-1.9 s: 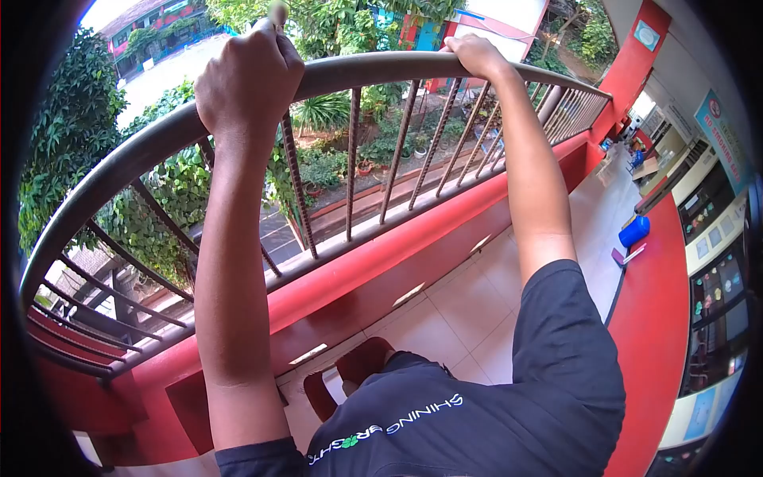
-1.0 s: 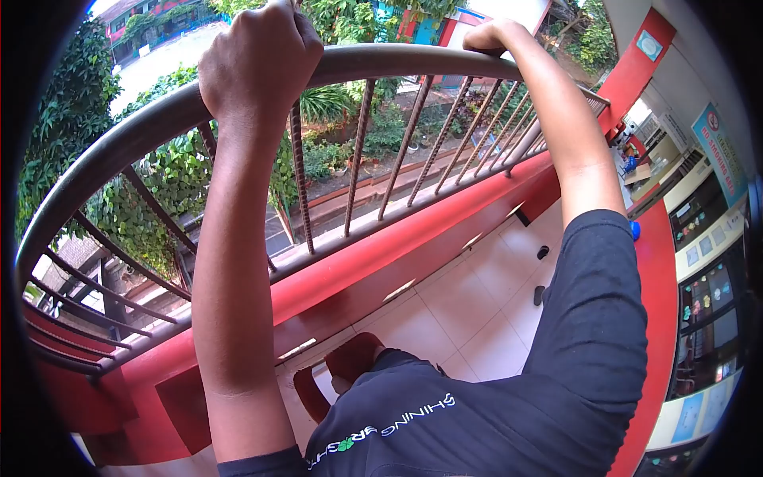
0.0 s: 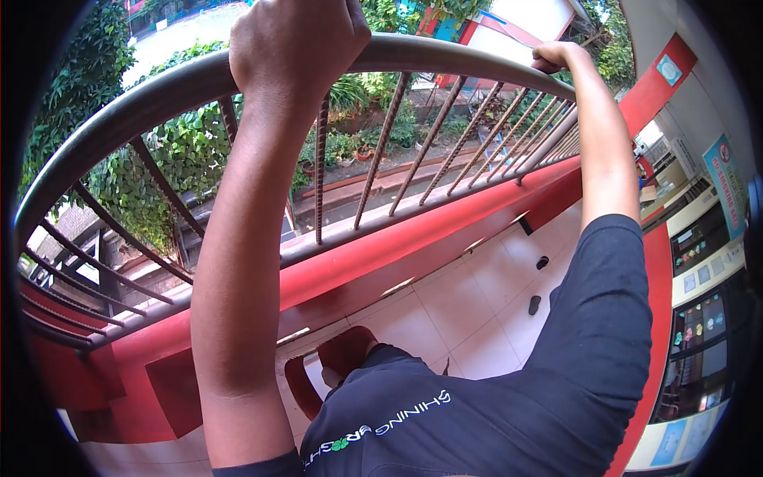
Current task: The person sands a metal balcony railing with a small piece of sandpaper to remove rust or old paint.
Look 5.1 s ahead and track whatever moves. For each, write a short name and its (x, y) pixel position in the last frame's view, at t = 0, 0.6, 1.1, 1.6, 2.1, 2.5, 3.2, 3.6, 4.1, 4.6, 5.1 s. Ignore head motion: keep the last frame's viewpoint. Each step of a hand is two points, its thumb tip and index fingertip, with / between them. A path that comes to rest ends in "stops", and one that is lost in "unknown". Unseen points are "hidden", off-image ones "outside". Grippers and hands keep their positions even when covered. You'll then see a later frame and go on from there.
brown sandpaper piece: (544, 66) (518, 56) (505, 52) (490, 48) (506, 52) (471, 41) (444, 49) (422, 57) (502, 80) (487, 64) (420, 58)
left hand: outside/(314, 13) outside/(317, 25) outside/(321, 18) (321, 3)/(319, 27) outside/(316, 23) (325, 8)/(320, 26) (317, 12)/(314, 33) (334, 9)/(317, 22) (328, 19)/(317, 24) (335, 8)/(314, 19) (335, 7)/(313, 19)
right hand: (524, 54)/(524, 66) (492, 51)/(493, 62) (491, 52)/(490, 56) (465, 45)/(466, 55) (475, 51)/(479, 57) (456, 40)/(464, 49) (535, 58)/(527, 59) (384, 103)/(420, 43) (431, 96)/(477, 54) (421, 87)/(463, 43) (362, 108)/(412, 47)

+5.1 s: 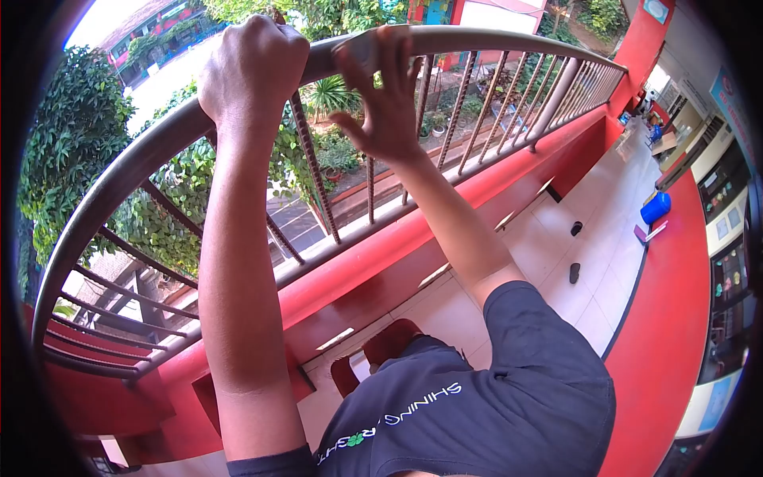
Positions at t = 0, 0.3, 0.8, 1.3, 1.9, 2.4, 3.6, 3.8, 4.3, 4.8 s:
brown sandpaper piece: (374, 50) (399, 52) (437, 37) (390, 41) (339, 56) (455, 45) (488, 46) (399, 55) (468, 44) (277, 78)
folded brown sandpaper piece: (278, 17) (276, 15) (276, 15) (242, 30) (209, 48) (205, 47) (208, 50) (209, 49) (207, 47) (204, 43)
left hand: (280, 30)/(268, 44) (279, 29)/(268, 44) (280, 23)/(265, 42) (235, 11)/(227, 27) (206, 61)/(200, 68) (197, 66)/(196, 74) (205, 61)/(201, 68) (199, 64)/(200, 71) stops
right hand: (334, 110)/(364, 42) (349, 106)/(392, 38) (362, 77)/(392, 25) (355, 70)/(373, 27) (328, 101)/(338, 43) (383, 78)/(427, 30) (435, 74)/(474, 33) (377, 114)/(390, 54) (400, 78)/(442, 27) (265, 144)/(283, 62)

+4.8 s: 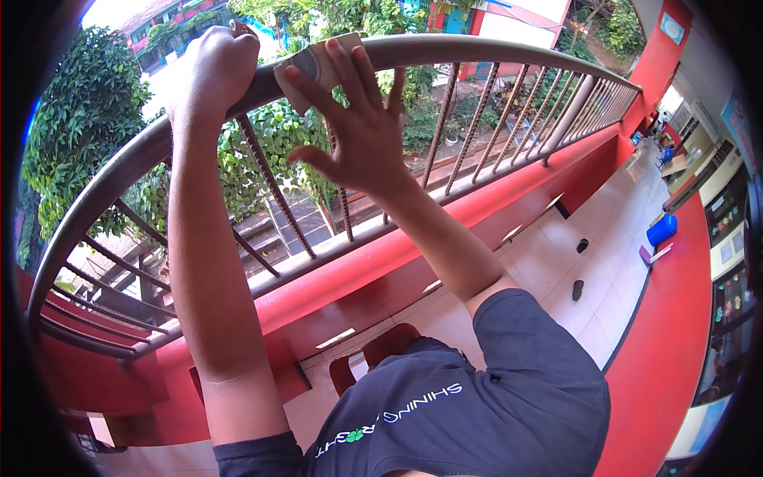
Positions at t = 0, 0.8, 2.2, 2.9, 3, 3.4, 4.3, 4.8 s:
brown sandpaper piece: (315, 69) (456, 36) (367, 50) (356, 51) (412, 35) (460, 37) (391, 28) (373, 29)
left hand: (235, 46)/(236, 56) (236, 45)/(235, 58) (232, 43)/(235, 50) (238, 36)/(230, 47) (237, 37)/(230, 47) (239, 39)/(231, 49) (235, 38)/(228, 46) (227, 40)/(219, 50)
right hand: (297, 132)/(321, 55) (387, 60)/(425, 20) (322, 119)/(346, 47) (349, 60)/(355, 28) (395, 41)/(402, 15) (432, 36)/(436, 19) (388, 33)/(378, 30) (339, 40)/(340, 41)

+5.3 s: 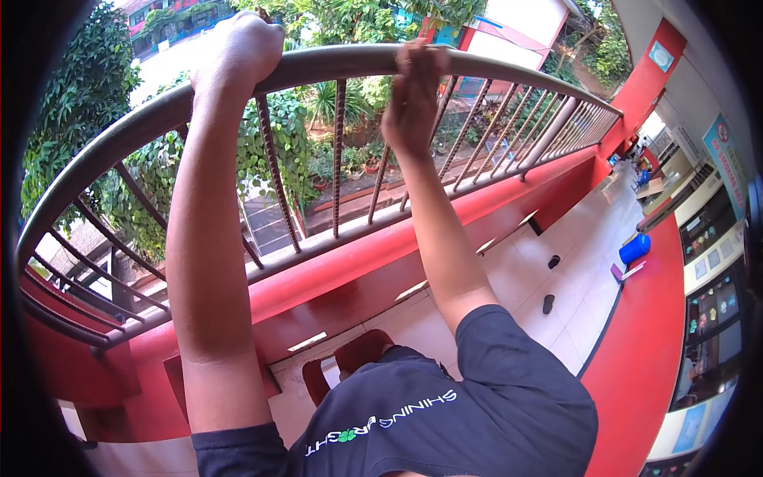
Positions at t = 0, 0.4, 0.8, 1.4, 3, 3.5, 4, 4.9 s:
brown sandpaper piece: (427, 60) (441, 64) (420, 61) (462, 75) (418, 34) (462, 43) (435, 34) (394, 53)
left hand: (264, 30)/(252, 35) (263, 31)/(250, 35) (263, 26)/(251, 37) (267, 21)/(253, 37) (261, 37)/(259, 47) stops
right hand: (415, 70)/(431, 46) (402, 81)/(420, 51) (415, 77)/(427, 52) (430, 76)/(447, 61) (409, 27)/(408, 45) (441, 48)/(446, 52) (425, 29)/(428, 44) (368, 95)/(368, 69)

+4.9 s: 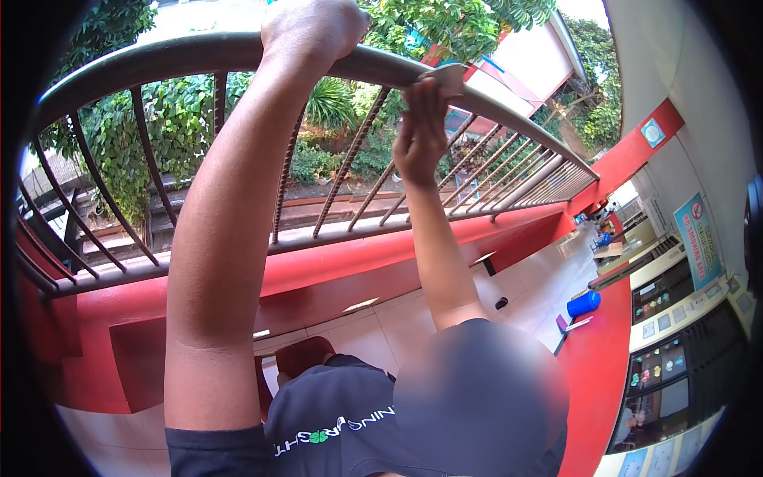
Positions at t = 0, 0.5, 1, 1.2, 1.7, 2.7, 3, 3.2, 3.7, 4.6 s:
brown sandpaper piece: (444, 81) (478, 101) (393, 67) (485, 109) (407, 62) (409, 56) (432, 61) (477, 81) (452, 84) (524, 109)
left hand: (346, 13)/(335, 25) (344, 16)/(328, 17) (345, 13)/(332, 17) (344, 17)/(331, 27) (341, 13)/(327, 22) (340, 14)/(329, 28) (337, 14)/(327, 33) (337, 9)/(328, 27) (337, 9)/(332, 26) outside
right hand: (407, 110)/(413, 86) (457, 99)/(465, 84) (353, 104)/(354, 71) (473, 102)/(469, 88) (386, 85)/(387, 59) (389, 85)/(390, 60) (452, 55)/(439, 57) (467, 80)/(463, 85) (436, 79)/(432, 88) (538, 89)/(526, 90)

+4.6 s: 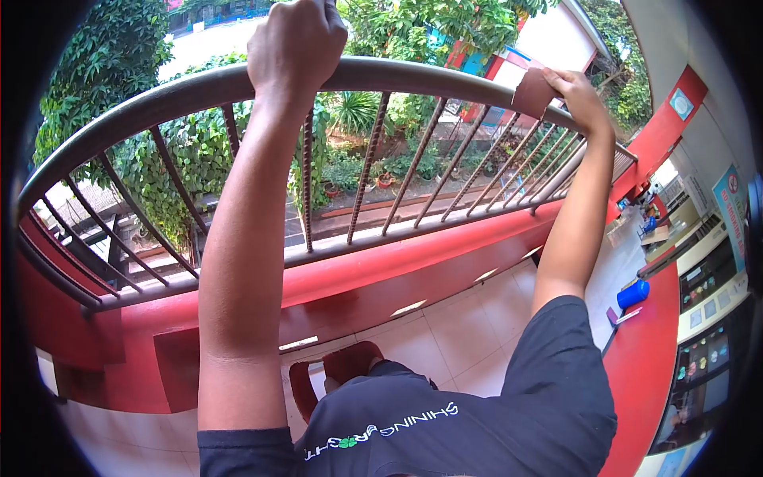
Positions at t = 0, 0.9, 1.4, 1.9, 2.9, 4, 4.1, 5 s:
brown sandpaper piece: (534, 92) (437, 270) (440, 277) (452, 264) (476, 137) (471, 147) (479, 131) (427, 200)
folded brown sandpaper piece: hidden (427, 260) (429, 264) (371, 242) hidden hidden hidden hidden
left hand: outside/(315, 11) (437, 276)/(438, 271) (439, 274)/(440, 268) (386, 240)/(373, 210) (408, 145)/(415, 140) (410, 143)/(412, 143) stops
right hand: (543, 68)/(534, 72) (444, 263)/(428, 266) (436, 286)/(427, 269) (452, 257)/(446, 247) (484, 141)/(476, 130) (472, 148)/(462, 146) (480, 137)/(466, 142) (434, 197)/(423, 194)

